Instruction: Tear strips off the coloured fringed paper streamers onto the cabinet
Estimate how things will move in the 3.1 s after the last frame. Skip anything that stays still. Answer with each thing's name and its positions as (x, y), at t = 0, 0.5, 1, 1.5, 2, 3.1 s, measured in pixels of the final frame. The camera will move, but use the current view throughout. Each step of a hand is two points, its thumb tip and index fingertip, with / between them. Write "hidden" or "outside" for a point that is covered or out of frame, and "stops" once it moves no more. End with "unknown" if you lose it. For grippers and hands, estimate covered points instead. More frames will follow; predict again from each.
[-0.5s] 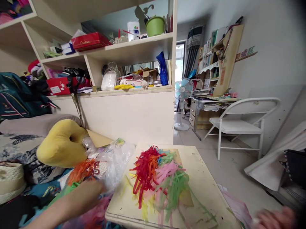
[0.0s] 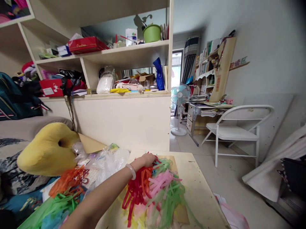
red paper streamer bundle: (143, 175) (141, 182) outside outside outside outside
left hand: (158, 165)/(158, 161) (147, 165)/(151, 148) outside outside outside/(117, 212) outside

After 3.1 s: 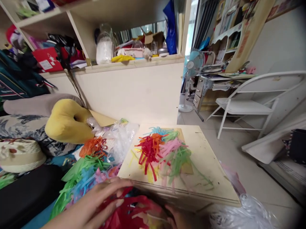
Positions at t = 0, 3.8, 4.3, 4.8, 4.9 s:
red paper streamer bundle: (131, 214) hidden hidden hidden (54, 207)
pink paper streamer bundle: (169, 147) (169, 147) (165, 139) (160, 129) (155, 154)
thin white stick: hidden hidden hidden (187, 184) (181, 186)

